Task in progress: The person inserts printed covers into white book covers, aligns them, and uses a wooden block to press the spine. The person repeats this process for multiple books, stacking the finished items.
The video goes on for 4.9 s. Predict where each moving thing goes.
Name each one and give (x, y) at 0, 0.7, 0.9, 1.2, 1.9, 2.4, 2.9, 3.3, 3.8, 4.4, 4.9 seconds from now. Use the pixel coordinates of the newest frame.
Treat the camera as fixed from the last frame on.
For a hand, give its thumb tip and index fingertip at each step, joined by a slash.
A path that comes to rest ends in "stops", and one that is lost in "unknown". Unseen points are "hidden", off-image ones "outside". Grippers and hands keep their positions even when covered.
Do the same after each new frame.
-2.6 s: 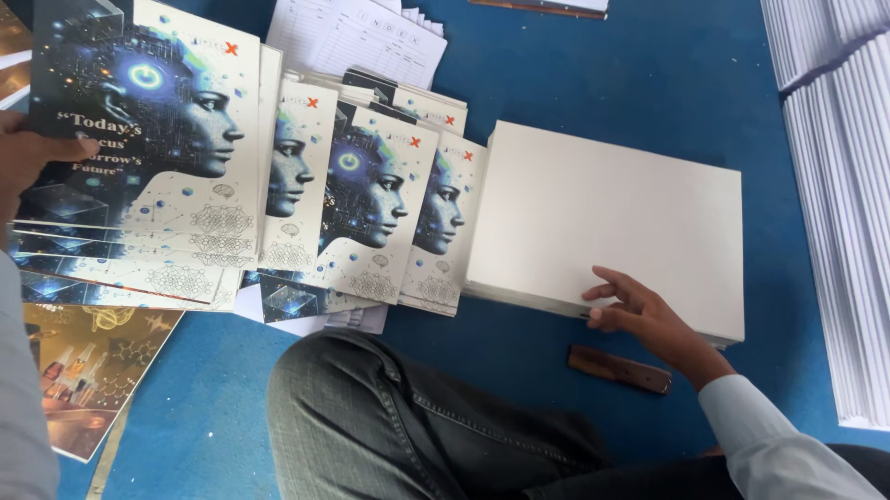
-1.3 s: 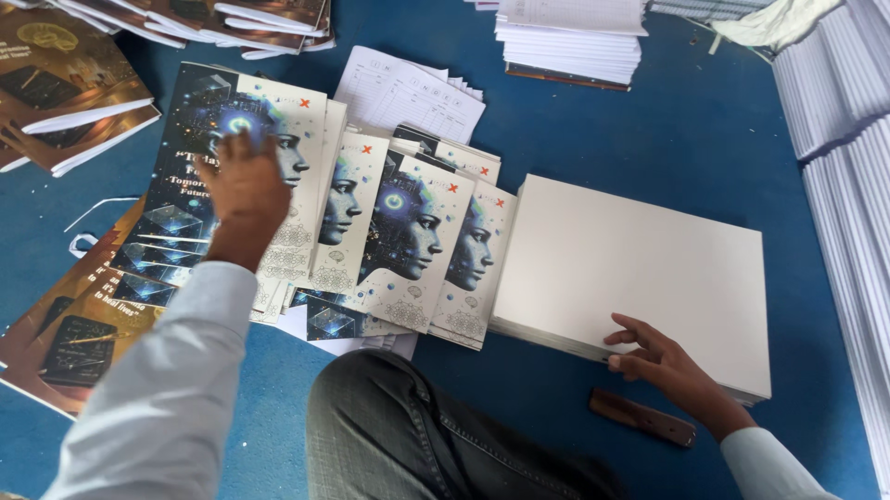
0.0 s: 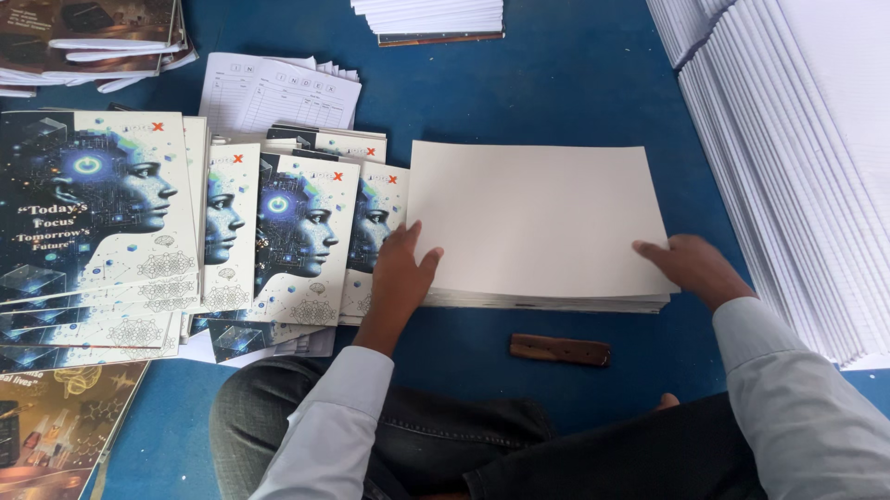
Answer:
printed book cover: (535, 219) (561, 213) (565, 211) (572, 213) (531, 206) (512, 214) (506, 215) (505, 218) (511, 217) stops
left hand: (438, 251)/(416, 223) (427, 235)/(411, 231) (434, 233)/(424, 224) (453, 241)/(447, 226) (449, 243)/(447, 233) (443, 237)/(449, 229) (455, 240)/(452, 229) (451, 239)/(451, 229) (457, 245)/(461, 216) (495, 269)/(486, 242) (490, 257)/(496, 222)
right hand: (636, 247)/(664, 263) (702, 220)/(706, 218) (706, 219)/(717, 208) (691, 183)/(688, 187) (540, 237)/(565, 179) (505, 242)/(540, 182) (493, 245)/(527, 185) (491, 248)/(528, 187) (485, 242)/(539, 197) (549, 268)/(565, 273) (563, 356)/(558, 335)

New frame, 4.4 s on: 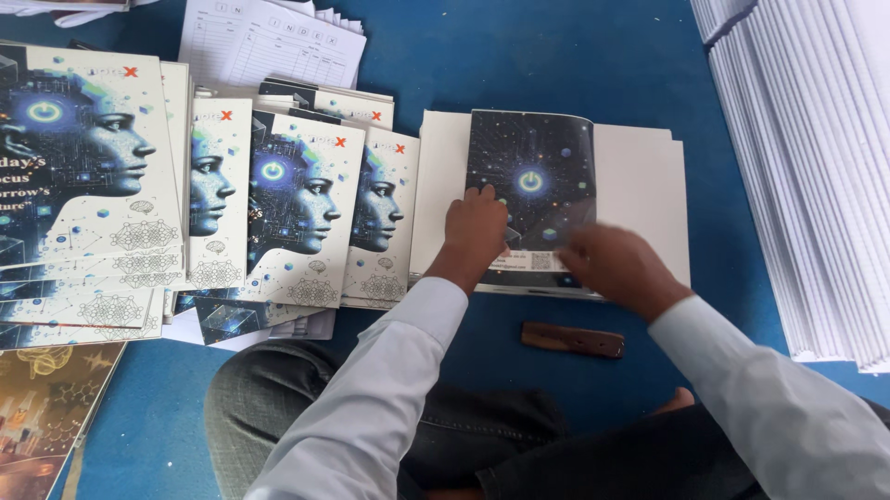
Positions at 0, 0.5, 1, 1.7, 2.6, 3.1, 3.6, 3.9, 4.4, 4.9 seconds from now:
wooden block: (572, 340) (554, 340) (566, 260) (580, 149) (577, 249) (562, 328) (572, 351) stops
printed book cover: (530, 199) (526, 202) (526, 199) (526, 202) (531, 205) (532, 204) (535, 203) (514, 189) (396, 136) (278, 198)
printed book cover: (640, 201) (640, 201) (640, 201) (640, 201) (640, 201) (640, 201) (640, 201) (640, 201) (547, 203) (548, 204)
left hand: (503, 254)/(494, 225) (497, 241)/(505, 203) (501, 262)/(510, 211) (498, 256)/(511, 209) (504, 256)/(515, 206) (506, 258)/(516, 208) (555, 265)/(534, 214) (572, 249)/(547, 189) (325, 179)/(323, 124) (215, 249)/(178, 210)
right hand: (563, 255)/(578, 262) (571, 346)/(567, 325) (583, 264)/(563, 239) (592, 166)/(589, 135) (590, 263)/(573, 236) (577, 325)/(571, 318) (591, 226)/(583, 238) (625, 197)/(578, 226) (633, 245)/(682, 242) (646, 250)/(676, 260)

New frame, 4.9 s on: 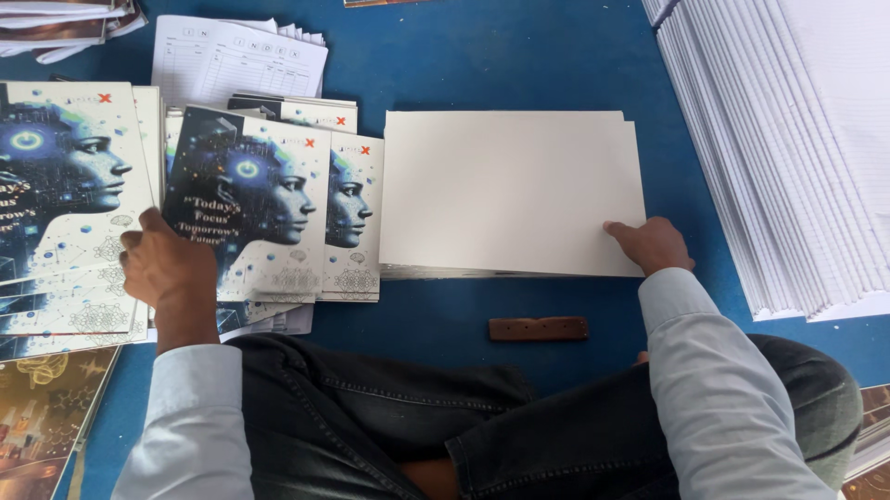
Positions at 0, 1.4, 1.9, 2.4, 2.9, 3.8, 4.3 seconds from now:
printed book cover: (248, 204) (308, 236) stops
printed book cover: (512, 192) (531, 183) (534, 183) (517, 168) (498, 183) (485, 188) (488, 189)
left hand: (191, 256)/(153, 222) (405, 200)/(385, 187) (423, 214)/(412, 199) (433, 217)/(425, 202) (427, 218)/(426, 220) (431, 212)/(430, 203) (426, 213)/(428, 203)
right hand: (607, 227)/(640, 235) (679, 202)/(684, 192) (653, 167)/(654, 157) (532, 182)/(533, 156) (495, 198)/(535, 140) (474, 204)/(514, 147) (472, 204)/(511, 155)

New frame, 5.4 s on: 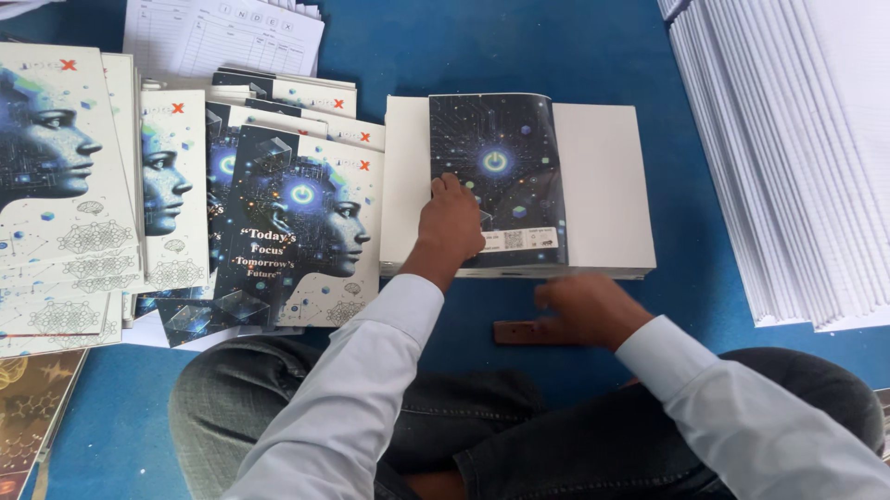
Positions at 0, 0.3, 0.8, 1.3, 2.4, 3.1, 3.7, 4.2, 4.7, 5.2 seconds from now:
wooden block: (535, 332) (535, 331) (535, 233) (562, 158) (542, 212) (542, 291) (558, 282) stops
printed book cover: (496, 181) (496, 183) (496, 182) (495, 185) (496, 186) (495, 187) (498, 177) (452, 106) (296, 182) (311, 199)
printed book cover: (604, 183) (604, 183) (604, 183) (604, 183) (604, 183) (604, 183) (604, 183) (604, 183) (517, 181) (531, 179)
left hand: (471, 230)/(460, 193) (466, 229)/(485, 190) (480, 254)/(482, 195) (485, 254)/(481, 196) (487, 253)/(484, 194) (487, 251)/(483, 193) (565, 278)/(531, 194) (429, 193)/(420, 162) (250, 240)/(213, 224) (292, 223)/(254, 200)
right hand: (540, 324)/(550, 309) (553, 342)/(546, 311) (556, 244)/(538, 219) (572, 172)/(572, 144) (562, 218)/(550, 199) (564, 290)/(562, 282) (562, 207)/(553, 213) (596, 204)/(609, 200) (609, 223)/(639, 224) (653, 198)/(654, 189)

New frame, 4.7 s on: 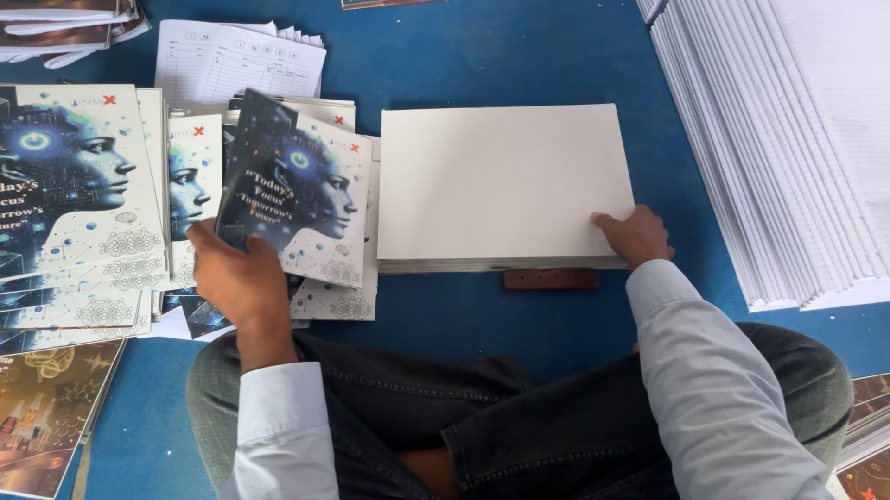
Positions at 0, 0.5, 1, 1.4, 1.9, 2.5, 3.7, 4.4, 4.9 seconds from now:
printed book cover: (295, 190) (310, 206) stops
printed book cover: (503, 182) (509, 177) (513, 162) (523, 162) (499, 159) (513, 160) (474, 164) (466, 168) (468, 170)
left hand: (249, 240)/(216, 226) (288, 225)/(253, 205) (375, 187)/(383, 196) (410, 204)/(404, 195) (433, 206)/(425, 197) (434, 208)/(426, 198) (422, 204)/(424, 203) (428, 198)/(428, 190) (427, 198)/(428, 194)
right hand: (594, 218)/(627, 219) (627, 189)/(631, 182) (651, 179)/(650, 174) (654, 159)/(653, 155) (569, 141)/(557, 158) (615, 98)/(605, 101) (480, 193)/(510, 141) (470, 199)/(500, 146) (468, 202)/(500, 150)

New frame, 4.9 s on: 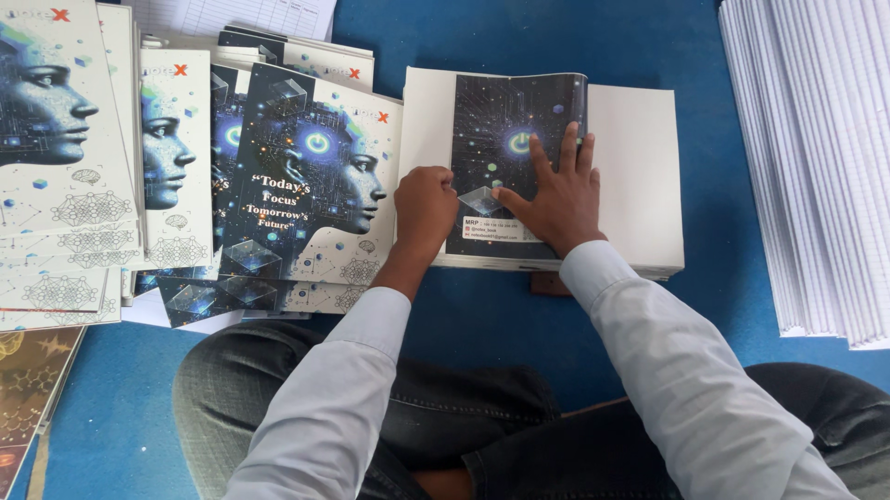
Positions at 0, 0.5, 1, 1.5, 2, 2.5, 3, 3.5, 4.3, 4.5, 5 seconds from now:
wooden block: (551, 283) (551, 283) (551, 283) (562, 285) (582, 286) (560, 245) (577, 132) (578, 89) (565, 249) (556, 272) (572, 301)
left hand: (448, 186)/(449, 182) (458, 191)/(464, 173) (499, 226)/(488, 184) (491, 205)/(507, 167) (487, 209)/(505, 171) (483, 204)/(501, 175) (487, 196)/(504, 171) (485, 198)/(504, 171) (486, 193)/(496, 177) (484, 193)/(498, 170) (482, 200)/(500, 171)
right hand: (494, 195)/(534, 138) (494, 191)/(540, 139) (574, 213)/(582, 210) (584, 287)/(582, 282) (613, 283)/(579, 276) (573, 255)/(554, 226) (587, 148)/(586, 115) (585, 106)/(592, 74) (573, 263)/(559, 232) (570, 282)/(554, 267) (580, 243)/(585, 228)

